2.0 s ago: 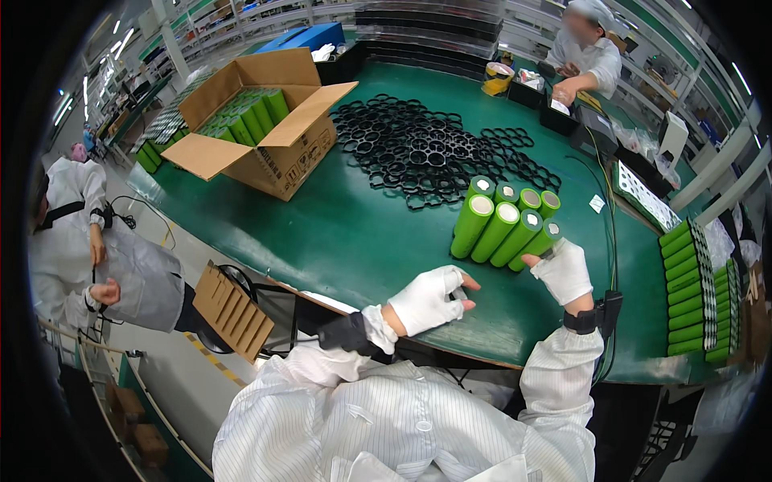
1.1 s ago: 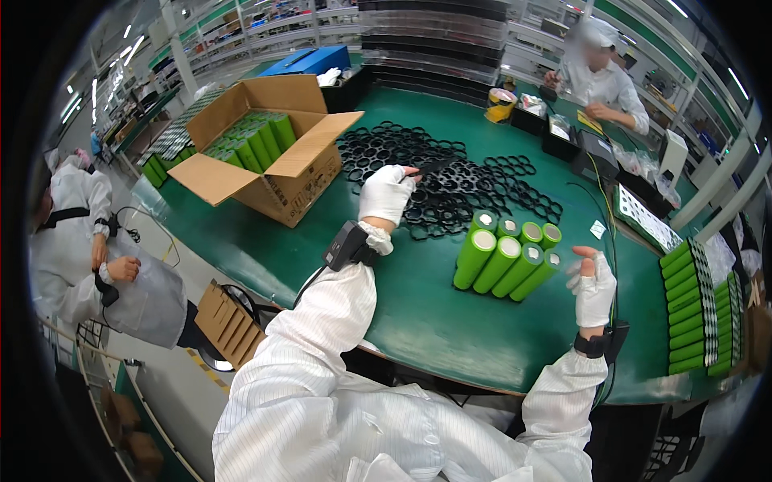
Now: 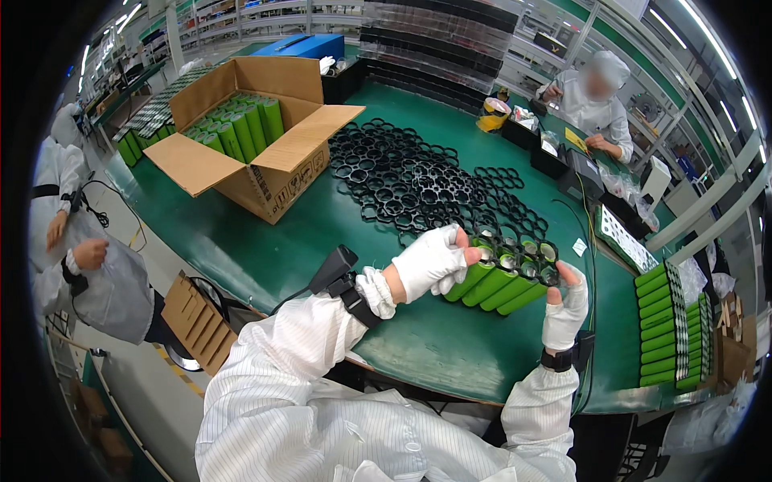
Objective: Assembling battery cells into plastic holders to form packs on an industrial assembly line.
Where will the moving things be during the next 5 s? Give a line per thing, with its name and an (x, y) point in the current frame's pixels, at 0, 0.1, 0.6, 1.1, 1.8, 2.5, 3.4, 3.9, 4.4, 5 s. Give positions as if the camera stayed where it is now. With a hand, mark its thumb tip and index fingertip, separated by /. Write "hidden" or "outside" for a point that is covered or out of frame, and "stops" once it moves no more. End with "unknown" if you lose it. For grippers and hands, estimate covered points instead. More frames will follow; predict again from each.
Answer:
left hand: (481, 252)/(465, 254) (486, 257)/(468, 244) (492, 263)/(482, 216) (490, 267)/(484, 218) (488, 266)/(485, 214) (486, 277)/(481, 224) (481, 277)/(476, 215) (489, 282)/(485, 219) (489, 260)/(485, 216) (481, 278)/(487, 216)

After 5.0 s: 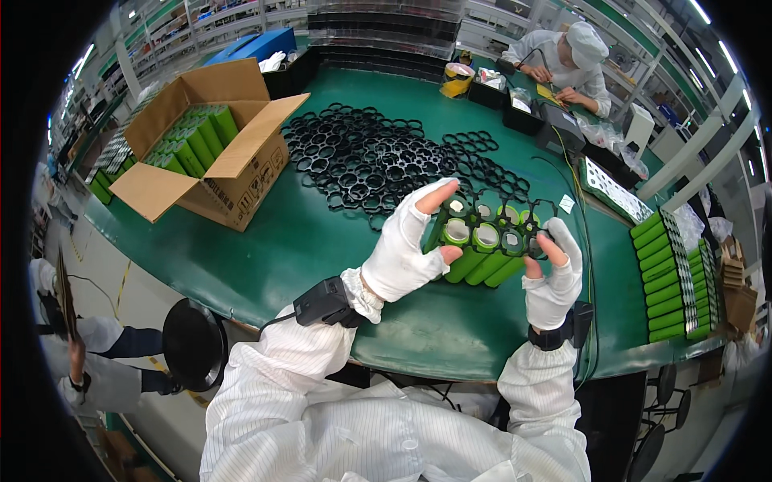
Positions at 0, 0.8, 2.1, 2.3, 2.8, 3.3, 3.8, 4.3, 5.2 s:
pack of eight green battery cells: (487, 248) (487, 248) (487, 248) (487, 248) (487, 248) (487, 248) (487, 248) (417, 240) (237, 252)
black plastic cell holder: (497, 224) (435, 314) (492, 220) (491, 222) (485, 224) (479, 219) (479, 219) (417, 220) (232, 229)
left hand: (458, 253)/(453, 184) (429, 222)/(446, 225) (454, 230)/(443, 189) (463, 241)/(446, 191) (454, 245)/(439, 193) outside (388, 324)/(359, 253) (404, 276)/(396, 238) (272, 292)/(199, 277)
right hand: (526, 256)/(540, 237) (506, 289)/(511, 252) (528, 243)/(536, 216) (527, 245)/(533, 208) (520, 251)/(531, 205) (511, 250)/(539, 195) (475, 276)/(483, 235) (444, 284)/(458, 236) (280, 291)/(281, 238)

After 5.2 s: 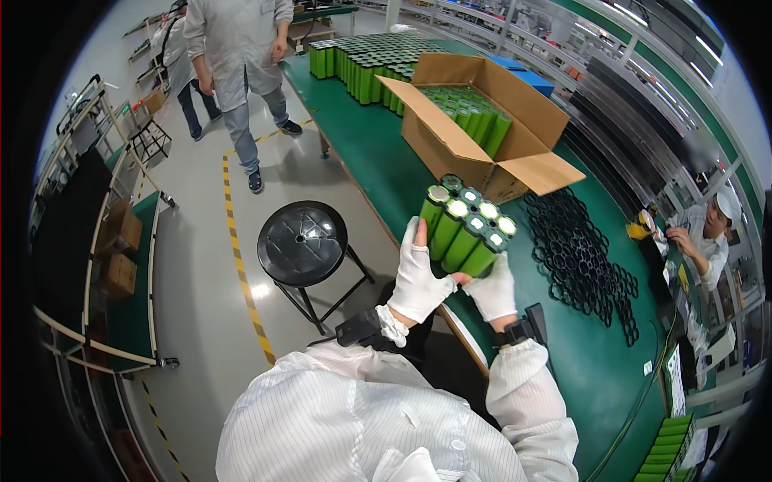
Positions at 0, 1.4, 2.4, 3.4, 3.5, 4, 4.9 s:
pack of eight green battery cells: (463, 229) (387, 104) hidden hidden hidden hidden hidden
black plastic cell holder: (470, 210) (391, 81) hidden hidden hidden hidden hidden
black plastic cell holder: hidden hidden (587, 303) (583, 345) (579, 341) stops
left hand: (456, 275)/(420, 216) (394, 128)/(380, 116) (365, 126)/(360, 119) (508, 102)/(498, 91) (481, 114)/(473, 100) (476, 123)/(477, 100) (489, 95)/(470, 77)
right hand: (454, 278)/(484, 244) (425, 255)/(429, 225) (591, 322)/(600, 315) (594, 342)/(597, 335) (590, 336)/(594, 330) stops

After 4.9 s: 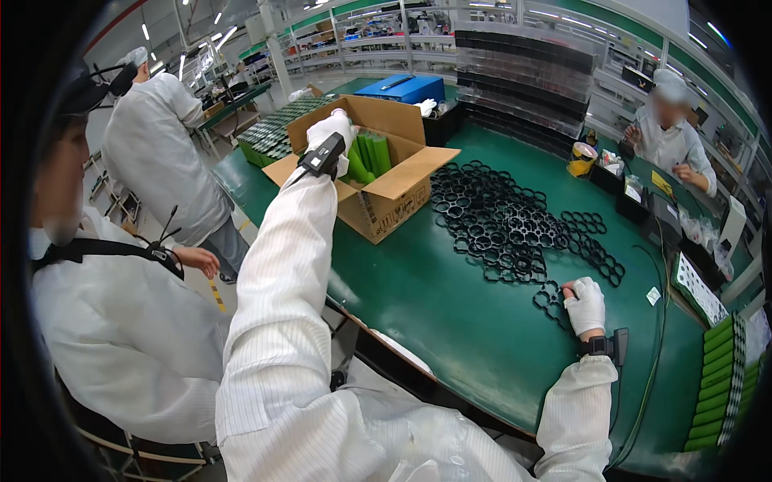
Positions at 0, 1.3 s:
black plastic cell holder: (555, 304) (523, 318)
green battery cell: (345, 157) (533, 277)
green battery cell: (357, 163) (568, 282)
left hand: (358, 127)/(337, 121) (551, 227)/(553, 215)
right hand: (567, 294)/(568, 290) (540, 300)/(554, 291)

